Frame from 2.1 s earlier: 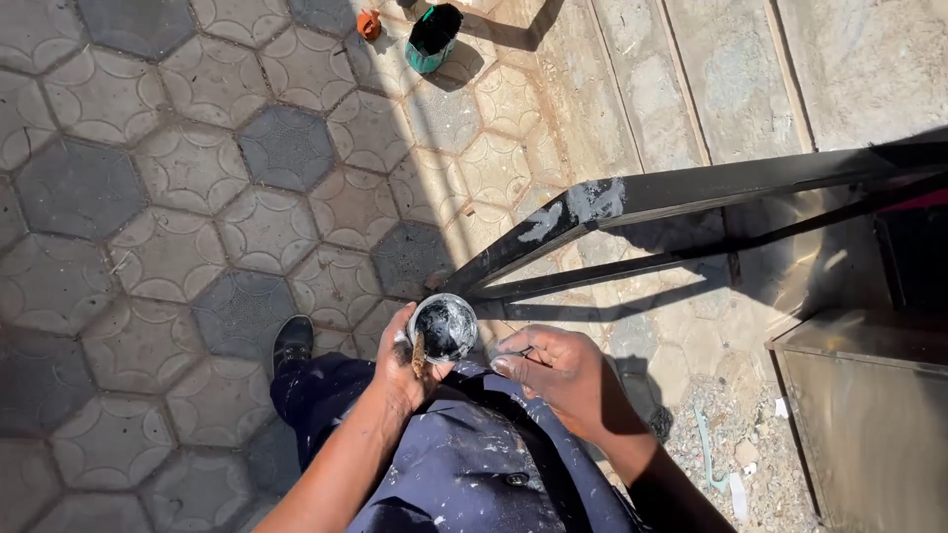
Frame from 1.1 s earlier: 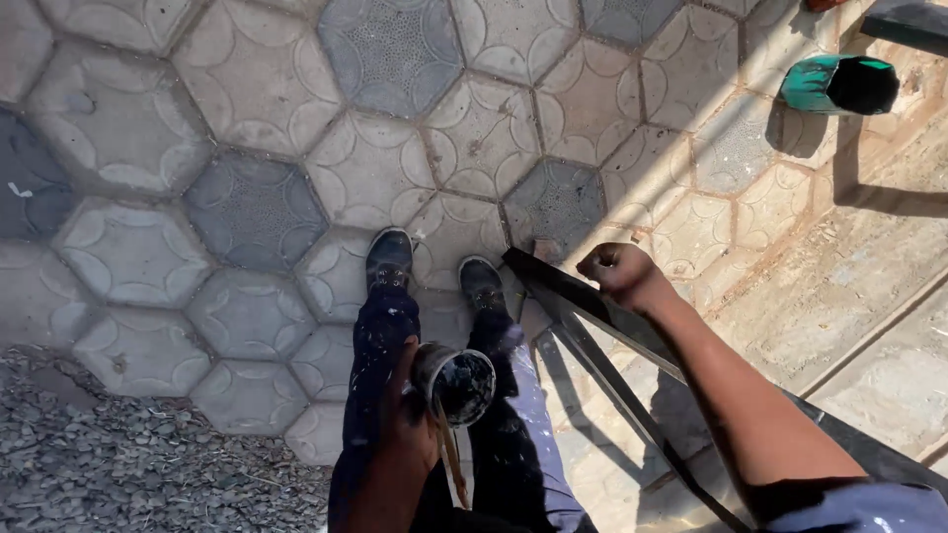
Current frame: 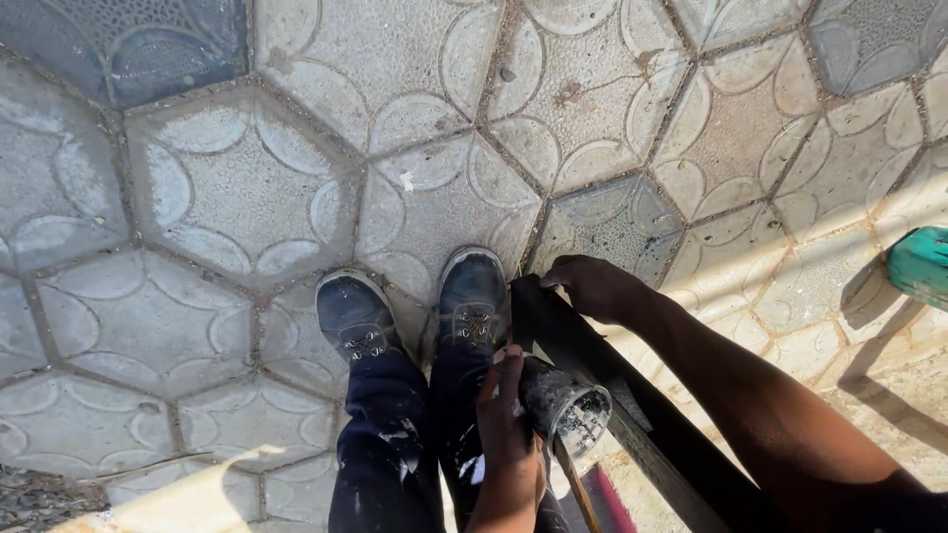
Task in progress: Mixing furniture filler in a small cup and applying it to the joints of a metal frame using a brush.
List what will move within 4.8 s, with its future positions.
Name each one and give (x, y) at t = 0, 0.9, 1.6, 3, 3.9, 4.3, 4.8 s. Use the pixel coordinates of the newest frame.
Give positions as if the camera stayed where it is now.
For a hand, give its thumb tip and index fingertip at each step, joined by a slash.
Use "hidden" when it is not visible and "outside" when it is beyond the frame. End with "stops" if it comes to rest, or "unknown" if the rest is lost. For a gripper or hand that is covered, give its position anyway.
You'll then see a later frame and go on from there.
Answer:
small plastic cup of filler: (564, 404) (553, 397) (546, 402) (532, 397) (517, 389) stops
small flat filler spreader: (547, 283) (586, 298) (541, 277) (562, 288) (554, 287) (537, 290) (562, 275)
left hand: (514, 351)/(527, 353) (502, 350)/(514, 347) (491, 354)/(504, 350) (476, 351)/(493, 353) (456, 346)/(475, 353) (459, 348)/(480, 352) (460, 354)/(475, 354)
right hand: (579, 291)/(541, 286) (581, 305)/(582, 309) (575, 280)/(531, 273) (593, 279)/(557, 294) (579, 282)/(552, 294) (569, 307)/(531, 297) (556, 274)/(563, 279)

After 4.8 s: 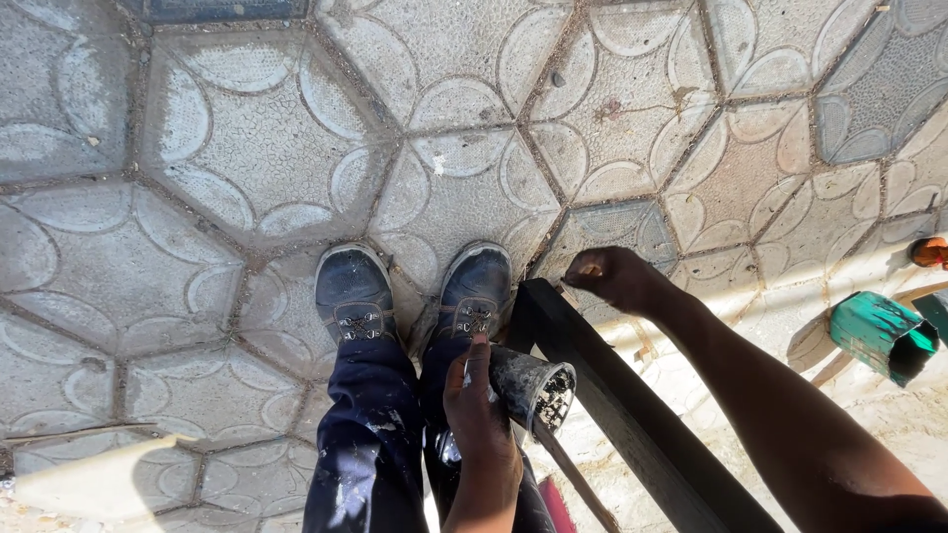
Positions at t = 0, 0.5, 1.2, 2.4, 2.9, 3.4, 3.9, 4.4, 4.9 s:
small plastic cup of filler: (532, 389) (536, 393) (545, 387) (550, 383) (536, 383) (527, 380) (531, 382) (531, 379) (513, 369)
wooden mixing stick: (575, 477) (571, 473) (576, 462) (578, 458) (563, 454) (559, 455) (562, 459) (565, 457) (526, 441)
small flat filler spreader: (570, 280) (528, 265) (534, 273) (535, 264) (538, 263) (540, 261) (538, 273) (533, 274) (528, 269)
left hand: (478, 340)/(490, 342) (480, 344)/(493, 343) (490, 341)/(502, 342) (494, 337)/(501, 330) (478, 335)/(493, 337) (470, 333)/(487, 337) (473, 337)/(487, 342) (472, 333)/(486, 338) (456, 340)/(486, 328)
right hand: (566, 278)/(570, 284) (546, 266)/(525, 266) (578, 280)/(536, 274) (539, 263)/(541, 259) (514, 261)/(528, 272) (545, 264)/(546, 262) (545, 268)/(541, 273) (560, 284)/(543, 289) (526, 275)/(530, 278)

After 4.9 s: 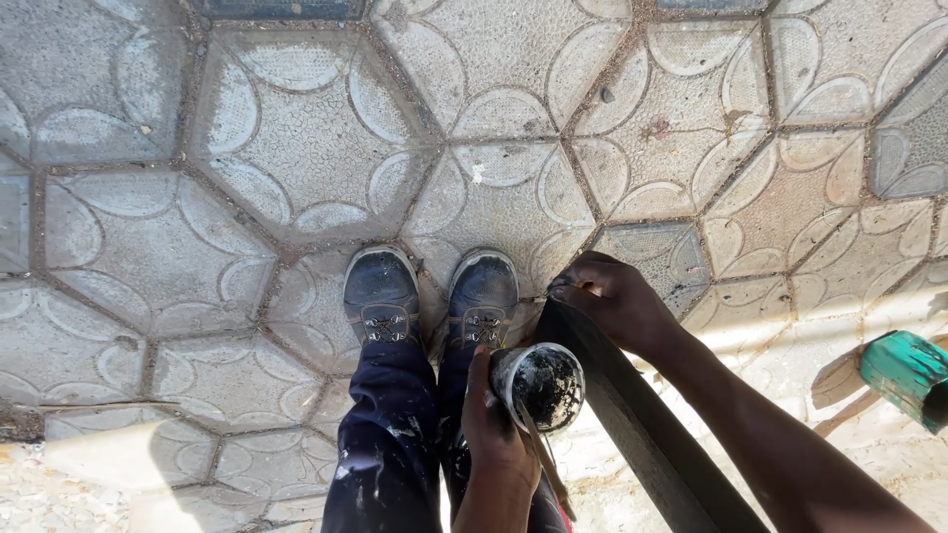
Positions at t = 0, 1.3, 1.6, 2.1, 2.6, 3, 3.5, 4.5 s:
small plastic cup of filler: (536, 385) (509, 381) (507, 379) (504, 378) (497, 376) (490, 375) (492, 377) (500, 375)
wooden mixing stick: (545, 460) (544, 462) (545, 461) (542, 459) (534, 458) (525, 457) (527, 463) (535, 459)
left hand: (481, 351)/(512, 340) (445, 346)/(460, 342) (442, 346)/(459, 338) (436, 344)/(451, 339) (428, 345)/(447, 336) (423, 344)/(446, 335) (421, 344)/(438, 327) (430, 342)/(448, 337)
right hand: (556, 290)/(559, 293) (575, 303)/(568, 297) (573, 274)/(578, 282) (565, 285)/(562, 288) (539, 291)/(546, 284) (522, 287)/(528, 291) (555, 281)/(587, 288) (577, 279)/(587, 290)

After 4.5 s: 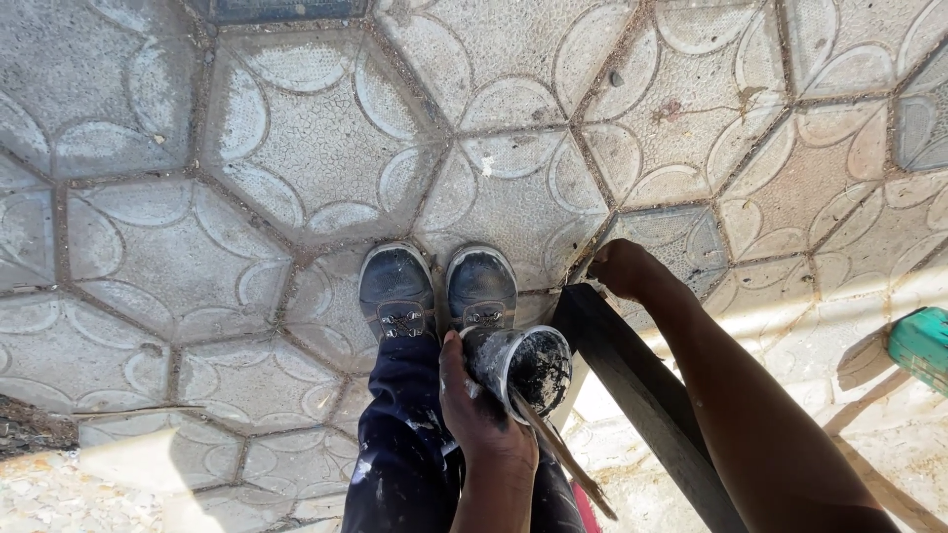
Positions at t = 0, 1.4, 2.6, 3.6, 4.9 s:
small plastic cup of filler: (521, 369) (509, 369) (518, 356) (527, 492) (596, 460)
wooden mixing stick: (561, 452) (549, 451) (553, 424) outside outside
small flat filler spreader: (587, 266) (574, 272) (587, 257) (737, 326) (634, 333)
left hand: (450, 339)/(467, 333) (434, 342)/(455, 322) (447, 320)/(458, 310) (479, 423)/(494, 448) (555, 407)/(546, 378)
right hand: (592, 269)/(603, 280) (588, 269)/(596, 279) (591, 244)/(592, 244) (714, 334)/(724, 339) (661, 355)/(630, 348)

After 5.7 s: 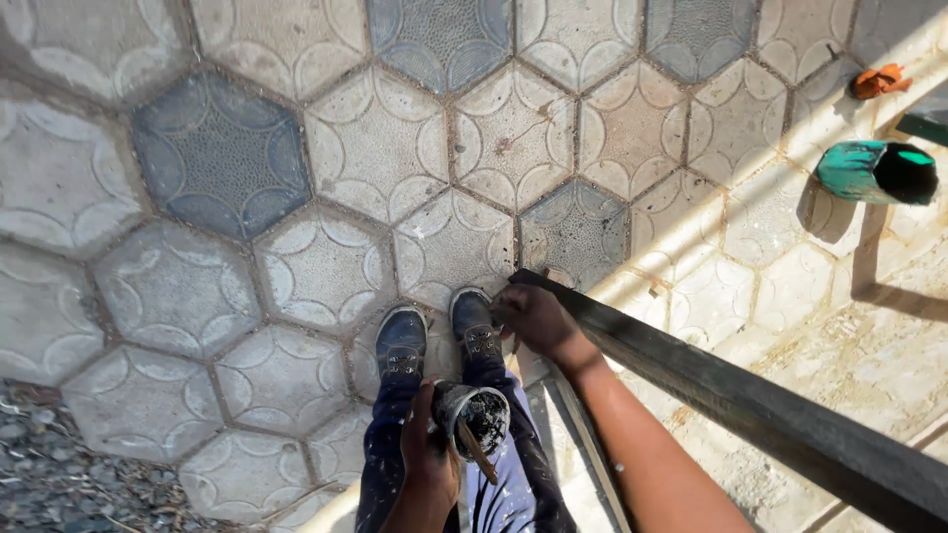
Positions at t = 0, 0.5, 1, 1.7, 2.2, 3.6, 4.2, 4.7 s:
small plastic cup of filler: (474, 417) outside outside outside outside outside outside outside
wooden mixing stick: (476, 450) outside outside outside outside outside outside outside
small flat filler spreader: (501, 308) outside outside outside outside outside outside outside
right hand: (491, 311)/(497, 320) outside outside outside outside outside outside outside

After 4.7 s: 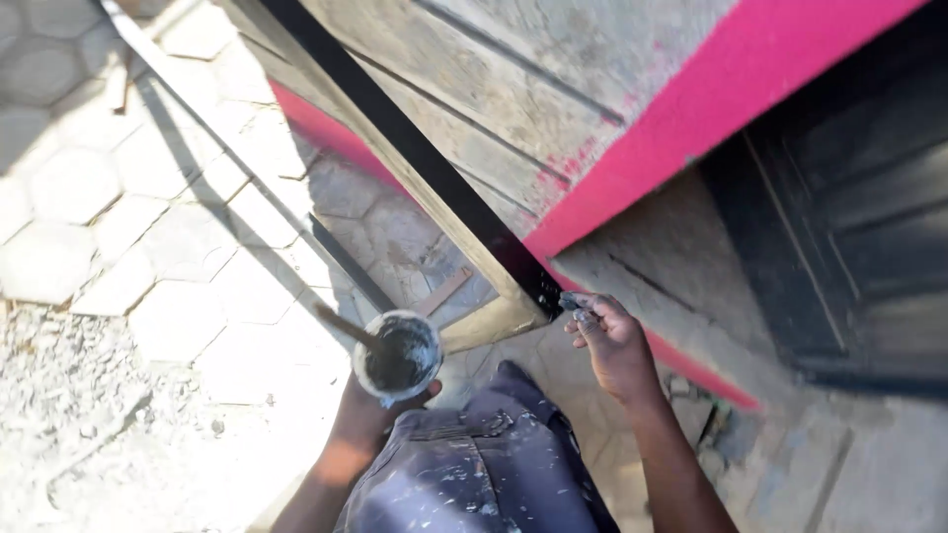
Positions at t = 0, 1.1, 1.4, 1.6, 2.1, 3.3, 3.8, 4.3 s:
small plastic cup of filler: (397, 355) (519, 397) (534, 389) (532, 407) (519, 443) (510, 460) (530, 426) (532, 417)
wooden mixing stick: (348, 327) (467, 414) (481, 399) (480, 420) (465, 461) (456, 476) (480, 430) (479, 421)
small flat filler spreader: (573, 303) (544, 268) (563, 290) (585, 279) (546, 270) (523, 254) (560, 303) (545, 282)
left hand: (443, 380)/(423, 339) (581, 389)/(500, 383) (592, 387)/(513, 377) (591, 405)/(512, 395) (577, 441)/(516, 426) (568, 462)/(510, 447) (587, 428)/(517, 412) (585, 420)/(516, 405)
right hand: (579, 309)/(568, 295) (568, 280)/(546, 275) (577, 302)/(563, 294) (586, 280)/(578, 284) (581, 278)/(547, 271) (551, 260)/(518, 252) (583, 315)/(560, 307) (556, 306)/(542, 285)

